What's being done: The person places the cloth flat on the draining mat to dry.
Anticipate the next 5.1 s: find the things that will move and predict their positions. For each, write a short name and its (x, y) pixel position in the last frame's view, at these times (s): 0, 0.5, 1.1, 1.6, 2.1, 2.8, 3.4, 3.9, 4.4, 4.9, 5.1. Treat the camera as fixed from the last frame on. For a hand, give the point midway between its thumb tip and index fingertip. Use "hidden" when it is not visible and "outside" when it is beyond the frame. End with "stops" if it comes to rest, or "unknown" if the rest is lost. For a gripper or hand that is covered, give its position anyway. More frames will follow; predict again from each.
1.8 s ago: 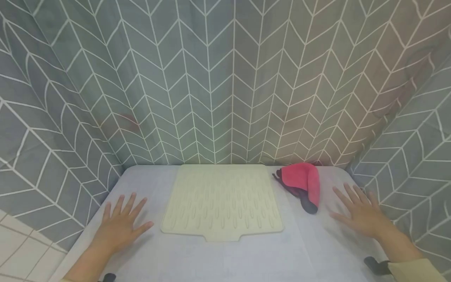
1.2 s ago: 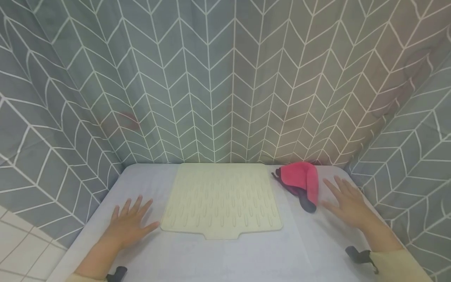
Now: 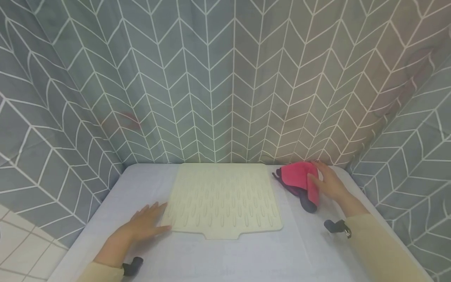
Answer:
pink cloth with dark gray trim: (300, 180) (300, 180) (300, 181) (298, 178) (292, 171) (279, 165) (256, 158) (237, 161) (224, 177) (225, 186) (225, 186)
right hand: (311, 169) (310, 169) (311, 170) (309, 165) (306, 157) (288, 147) (265, 140) (244, 142) (226, 161) (223, 176) (223, 178)

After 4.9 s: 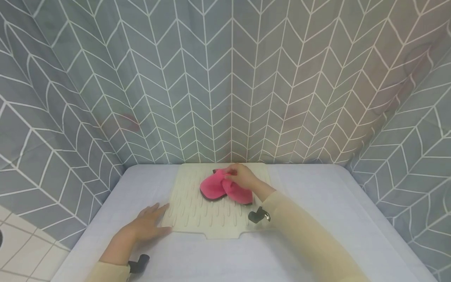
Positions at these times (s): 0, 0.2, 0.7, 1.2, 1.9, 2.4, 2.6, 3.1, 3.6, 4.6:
right hand: (223, 176) (223, 178) (222, 175) (231, 170) (249, 171) (253, 177) (252, 177) (244, 176) (244, 177) (261, 179)

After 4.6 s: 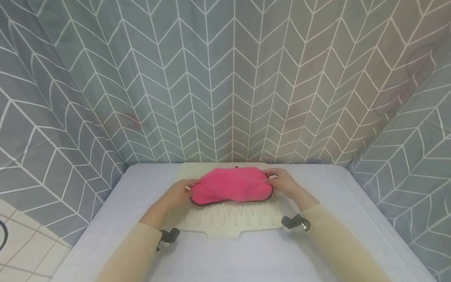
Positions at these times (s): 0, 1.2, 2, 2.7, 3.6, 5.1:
pink cloth with dark gray trim: (232, 186) (231, 189) (229, 198) (229, 202) stops
left hand: (194, 189) (197, 198) (191, 209) (190, 214) (189, 216) (189, 192)
right hand: (262, 179) (262, 191) (263, 206) (264, 214) (262, 212) (261, 186)

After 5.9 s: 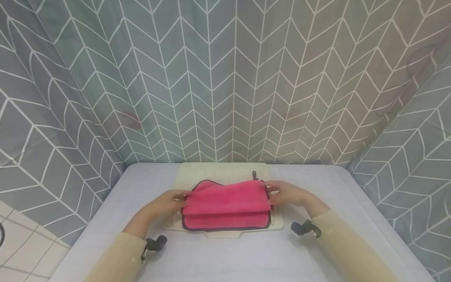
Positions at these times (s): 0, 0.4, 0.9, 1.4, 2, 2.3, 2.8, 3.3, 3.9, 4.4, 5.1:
pink cloth with dark gray trim: (227, 202) (227, 202) (227, 202) (227, 199) (227, 192) (226, 192) (226, 193) stops
left hand: (188, 200) (192, 190) (194, 192) (193, 184) (191, 177) (190, 178) (190, 179) (191, 183) (190, 184) (210, 196) (206, 213)
right hand: (263, 195) (260, 183) (256, 185) (260, 179) (256, 169) (255, 170) (253, 173) (253, 175) (253, 174) (239, 186) (239, 210)

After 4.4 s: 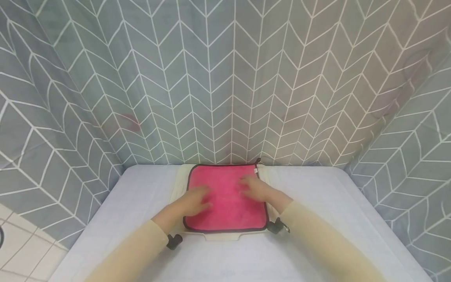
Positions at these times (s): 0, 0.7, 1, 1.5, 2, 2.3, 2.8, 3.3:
left hand: (209, 197) (205, 215) (201, 217) (192, 218) (196, 197) (205, 181) (211, 176) (211, 179)
right hand: (238, 188) (238, 211) (244, 213) (253, 215) (252, 195) (246, 180) (239, 178) (239, 180)

